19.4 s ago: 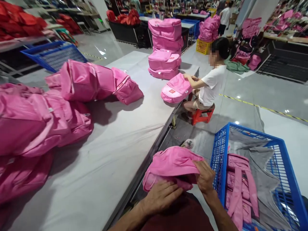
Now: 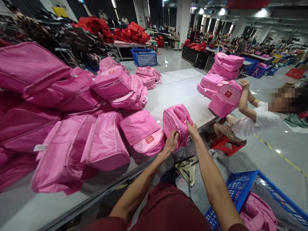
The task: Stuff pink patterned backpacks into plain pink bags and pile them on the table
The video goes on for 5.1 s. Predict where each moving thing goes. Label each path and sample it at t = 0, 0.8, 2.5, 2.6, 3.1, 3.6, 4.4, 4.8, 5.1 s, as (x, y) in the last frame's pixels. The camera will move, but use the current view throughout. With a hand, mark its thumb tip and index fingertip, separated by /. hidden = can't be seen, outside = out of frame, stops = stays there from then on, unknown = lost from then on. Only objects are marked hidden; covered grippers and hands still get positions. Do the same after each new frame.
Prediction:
pink checkered backpack: (177, 125) (176, 122) (200, 166) (203, 175) (210, 164) (209, 152) (210, 164) (206, 159) (198, 153)
left hand: (178, 133)/(178, 135) (177, 133)/(176, 132) (184, 157)/(191, 137) (191, 163)/(197, 143) (205, 148)/(210, 149) (217, 138)/(208, 139) (214, 142)/(206, 147) unknown

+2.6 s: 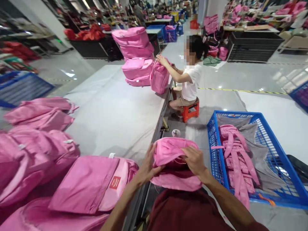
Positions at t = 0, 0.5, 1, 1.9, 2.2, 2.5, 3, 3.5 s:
pink checkered backpack: (176, 163) (178, 146) (174, 136) (182, 142) (175, 144) (166, 146) (172, 147) (177, 145)
left hand: (162, 164)/(155, 143) (168, 137)/(173, 134) (171, 120)/(167, 126) (172, 125)/(170, 133) unknown
right hand: (180, 153)/(178, 150) (182, 136)/(188, 143) (177, 119)/(183, 125) (195, 132)/(197, 133) (191, 125)/(190, 131) (176, 123)/(182, 131) (180, 121)/(182, 125) (187, 147)/(190, 137)

